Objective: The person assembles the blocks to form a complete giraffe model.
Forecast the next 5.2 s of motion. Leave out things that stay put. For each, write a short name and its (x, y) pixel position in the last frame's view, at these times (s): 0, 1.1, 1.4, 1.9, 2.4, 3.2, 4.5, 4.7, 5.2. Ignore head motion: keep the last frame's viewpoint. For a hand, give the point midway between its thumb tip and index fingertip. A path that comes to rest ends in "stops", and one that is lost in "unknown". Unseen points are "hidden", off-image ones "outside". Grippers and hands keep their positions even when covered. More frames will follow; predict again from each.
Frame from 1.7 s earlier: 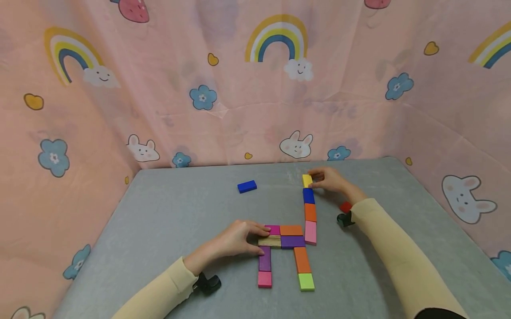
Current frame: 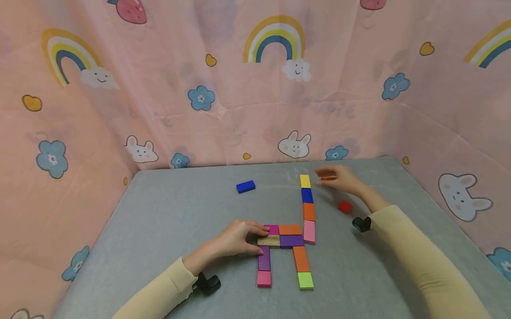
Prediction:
small red block: (345, 207) (343, 207) (343, 207) (336, 191) (316, 170) (307, 170) stops
right hand: (323, 178) (349, 207) (350, 207) (344, 191) (324, 170) (315, 169) (324, 167) (334, 169) (340, 183)

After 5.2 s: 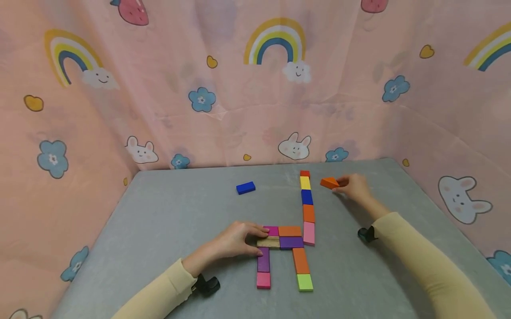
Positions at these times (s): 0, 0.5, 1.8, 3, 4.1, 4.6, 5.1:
orange block with a bump: (330, 183) (329, 181) (319, 175) stops
right hand: (341, 184) (340, 181) (330, 174) (312, 216) stops

